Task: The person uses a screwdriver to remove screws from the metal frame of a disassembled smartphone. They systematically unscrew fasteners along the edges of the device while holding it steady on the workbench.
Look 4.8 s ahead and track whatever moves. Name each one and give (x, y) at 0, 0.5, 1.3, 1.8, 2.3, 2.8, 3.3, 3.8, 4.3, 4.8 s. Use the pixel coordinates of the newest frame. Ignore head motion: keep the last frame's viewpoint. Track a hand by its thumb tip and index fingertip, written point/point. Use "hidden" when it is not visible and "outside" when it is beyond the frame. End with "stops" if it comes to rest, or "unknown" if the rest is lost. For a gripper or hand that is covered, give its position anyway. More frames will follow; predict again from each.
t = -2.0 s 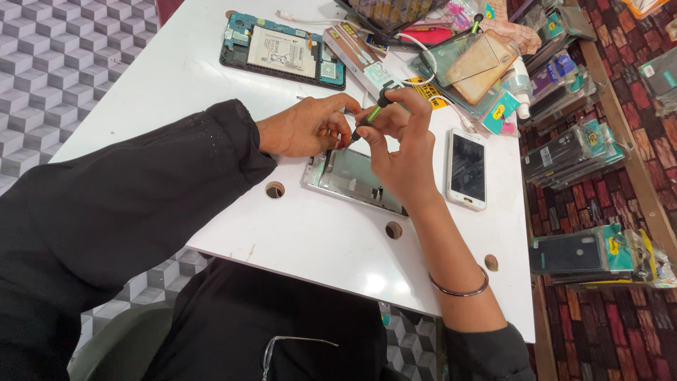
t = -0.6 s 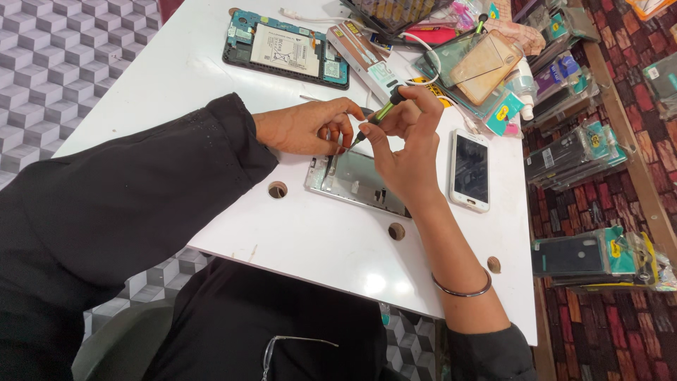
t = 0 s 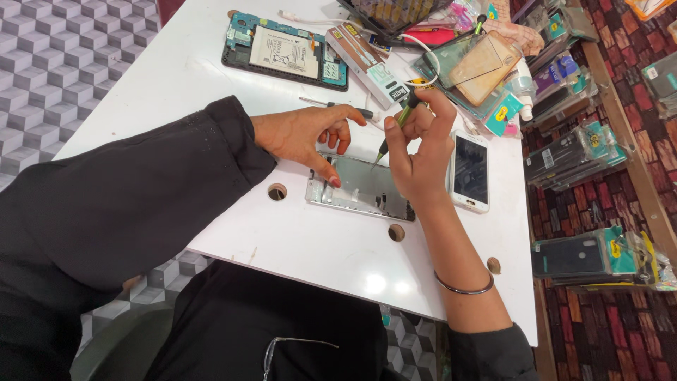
silver metal smartphone frame: (361, 187) (355, 178) (359, 173) (358, 173) (357, 177) (354, 189) (355, 175) (351, 168) stops
green and black screwdriver: (397, 125) (388, 119) (406, 114) (414, 114) (412, 110) (408, 112) (406, 115) (406, 111) (407, 110) (408, 117)
left hand: (336, 186)/(362, 125) (336, 185)/(344, 144) (323, 186)/(348, 139) (325, 193)/(332, 145) (329, 204)/(326, 150) (320, 196)/(326, 148) (326, 201)/(329, 142) (327, 196)/(328, 139) (326, 196)/(323, 138) (327, 196)/(339, 140)
right hand: (392, 118)/(424, 92) (382, 118)/(417, 94) (397, 118)/(423, 94) (409, 104)/(441, 89) (408, 104)/(440, 86) (407, 105)/(434, 85) (403, 106)/(431, 85) (393, 122)/(430, 76) (391, 122)/(433, 79) (394, 127)/(432, 92)

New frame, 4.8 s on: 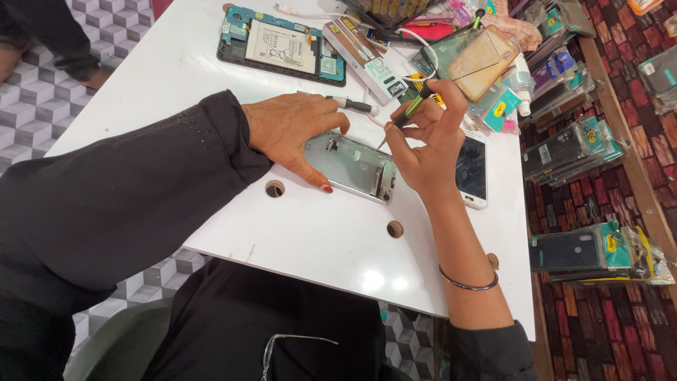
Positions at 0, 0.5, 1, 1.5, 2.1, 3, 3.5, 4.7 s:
green and black screwdriver: (406, 113) (407, 117) (402, 113) (410, 112) (417, 116) (419, 119) (416, 114) (411, 112)
left hand: (324, 194)/(337, 137) (323, 195)/(341, 140) (321, 195)/(342, 140) (322, 195)/(341, 139) (323, 194)/(341, 140) (322, 195)/(342, 140) (325, 190)/(359, 156) (329, 194)/(354, 157)
right hand: (392, 124)/(430, 88) (395, 127)/(426, 86) (390, 122)/(418, 86) (411, 114)/(434, 80) (424, 108)/(448, 84) (419, 111)/(451, 88) (406, 117)/(446, 78) (406, 121)/(438, 80)

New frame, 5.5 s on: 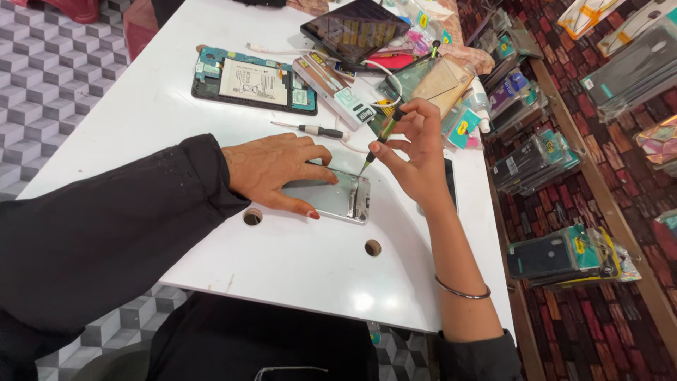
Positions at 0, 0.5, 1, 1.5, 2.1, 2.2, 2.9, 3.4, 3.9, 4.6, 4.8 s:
silver metal smartphone frame: (324, 194) (324, 190) (320, 188) (316, 189) (317, 188) (317, 188) (318, 189) (319, 191) (317, 192) (310, 191) (308, 192)
green and black screwdriver: (381, 140) (378, 140) (374, 136) (373, 135) (372, 132) (372, 131) (383, 130) (375, 127) (387, 121) (380, 127) (373, 121)
left hand: (313, 218)/(330, 184) (315, 218)/(331, 184) (320, 222)/(344, 195) (324, 223)/(343, 193) (326, 226)/(346, 192) (331, 228)/(345, 192) (333, 231)/(346, 194) (327, 227)/(343, 194) (318, 222)/(339, 194) (347, 207)/(340, 179) (347, 209)/(342, 181)
right hand: (375, 146)/(404, 110) (370, 150)/(399, 109) (370, 148)/(392, 105) (371, 148)/(388, 101) (369, 147)/(386, 95) (367, 147)/(387, 95) (380, 145)/(405, 92) (388, 150)/(389, 104) (389, 127)/(391, 119) (373, 128)/(398, 93) (364, 143)/(389, 86)

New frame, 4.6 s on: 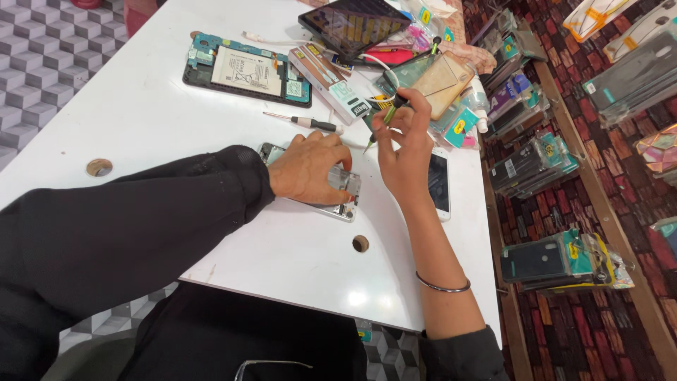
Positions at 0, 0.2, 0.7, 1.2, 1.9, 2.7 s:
right hand: (377, 122)/(403, 89) (367, 137)/(395, 81) (372, 138)/(398, 81) (374, 136)/(401, 79) (365, 140)/(399, 85) (362, 149)/(396, 89)

